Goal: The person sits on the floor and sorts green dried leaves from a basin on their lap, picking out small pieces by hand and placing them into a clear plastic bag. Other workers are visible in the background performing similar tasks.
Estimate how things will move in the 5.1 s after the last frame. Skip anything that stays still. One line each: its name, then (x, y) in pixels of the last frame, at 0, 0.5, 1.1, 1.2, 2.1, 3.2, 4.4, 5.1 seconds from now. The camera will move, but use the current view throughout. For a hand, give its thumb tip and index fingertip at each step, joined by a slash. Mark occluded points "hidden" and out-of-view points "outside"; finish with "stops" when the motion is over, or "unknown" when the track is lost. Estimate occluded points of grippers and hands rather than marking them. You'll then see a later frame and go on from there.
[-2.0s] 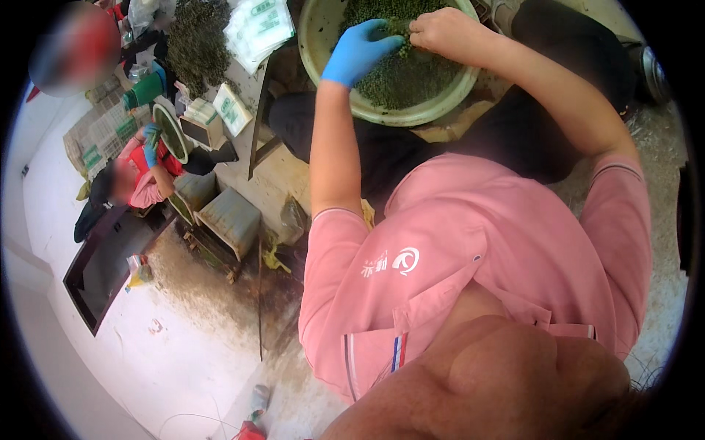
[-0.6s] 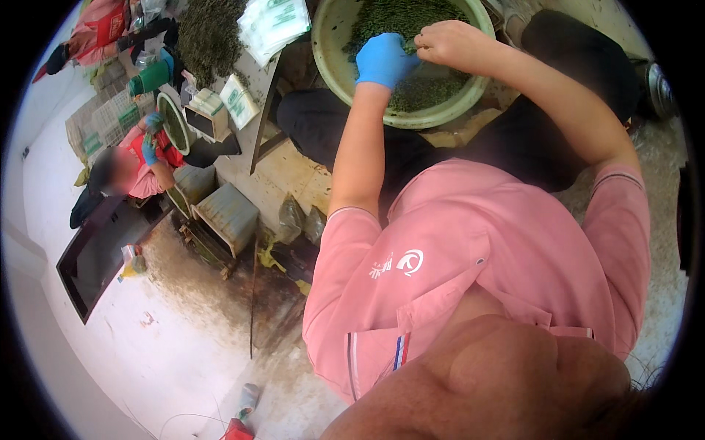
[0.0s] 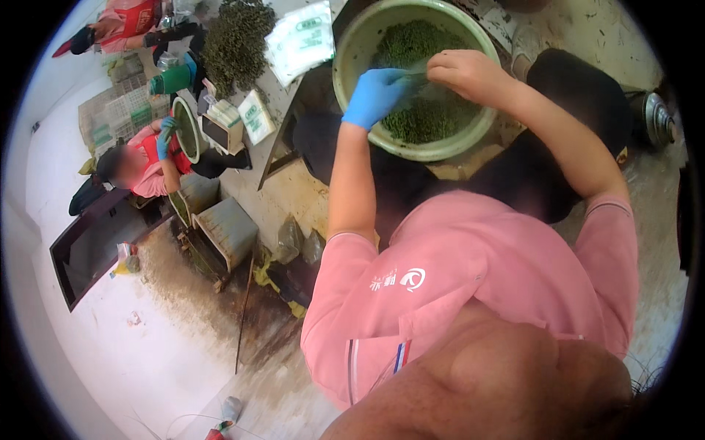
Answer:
clear plastic bag: hidden hidden (299, 44) (298, 44) (405, 83) (411, 58) (396, 104) (391, 101)
left hand: (405, 75)/(405, 72) outside (338, 73)/(312, 47) (332, 70)/(305, 47) (368, 89)/(363, 82) (435, 133)/(413, 91) (382, 101)/(375, 76) (377, 85)/(365, 76)
right hand: (444, 79)/(435, 72) (441, 27)/(430, 12) (429, 26)/(427, 18) (427, 25)/(425, 17) (420, 77)/(431, 72) (410, 57)/(421, 50) (413, 95)/(413, 94) (416, 95)/(415, 93)

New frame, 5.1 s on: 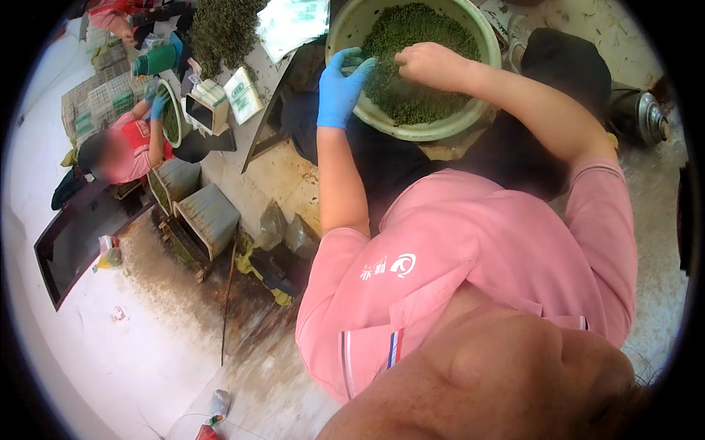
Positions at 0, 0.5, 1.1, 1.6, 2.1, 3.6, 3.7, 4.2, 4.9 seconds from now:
clear plastic bag: (388, 79) (398, 79) (391, 80) (394, 80) outside hidden hidden hidden hidden
left hand: (374, 63)/(361, 53) (385, 72)/(351, 41) (361, 59)/(340, 39) (385, 64)/(372, 52) outside (351, 49)/(344, 42) (350, 49)/(343, 42) (389, 13)/outside (444, 104)/(431, 65)
right hand: (413, 74)/(412, 72) (412, 72)/(411, 70) (412, 71)/(414, 67) (410, 71)/(411, 67) (408, 11)/outside (406, 34)/(406, 29) (406, 33)/(407, 29) outside outside

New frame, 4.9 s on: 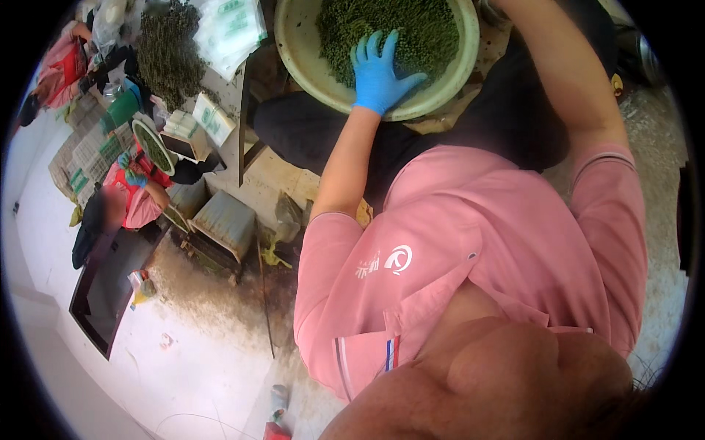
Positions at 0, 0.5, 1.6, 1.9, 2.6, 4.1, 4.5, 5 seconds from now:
clear plastic bag: hidden hidden (380, 55) (388, 47) (376, 53) (381, 50) (376, 50) outside
left hand: (422, 71)/(395, 32) (340, 38)/(336, 25) (365, 39)/(355, 26) (372, 34)/(368, 24) (371, 46)/(360, 39) (367, 47)/(355, 36) (367, 45)/(355, 39) outside
right hand: outside outside (396, 39)/(402, 36) (411, 34)/(409, 32) (396, 43)/(393, 40) (391, 28)/(391, 27) (389, 37)/(378, 37) outside

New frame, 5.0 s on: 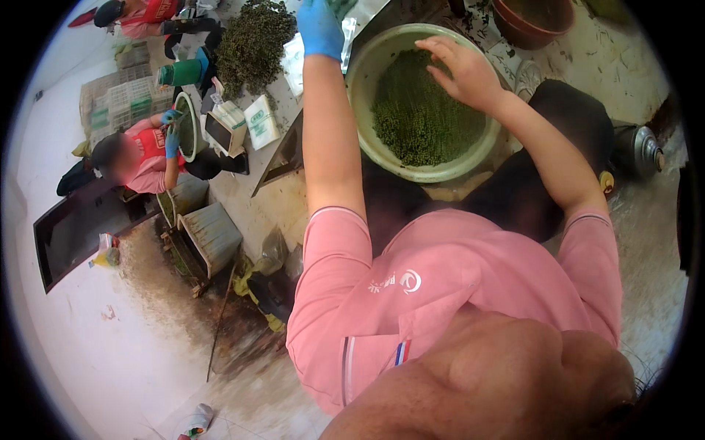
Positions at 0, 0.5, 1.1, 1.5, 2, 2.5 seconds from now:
clear plastic bag: hidden (318, 49) (349, 72) (408, 89) (421, 83) hidden
left hand: outside (346, 85)/(323, 57) (370, 86)/(350, 66) (381, 92)/(375, 85) (415, 85)/(416, 74) (435, 98)/(433, 91)
right hand: (434, 68)/(421, 44) (430, 83)/(418, 68) (419, 52)/(408, 36) (423, 81)/(425, 77) (431, 75)/(422, 73) (473, 13)/(466, 7)

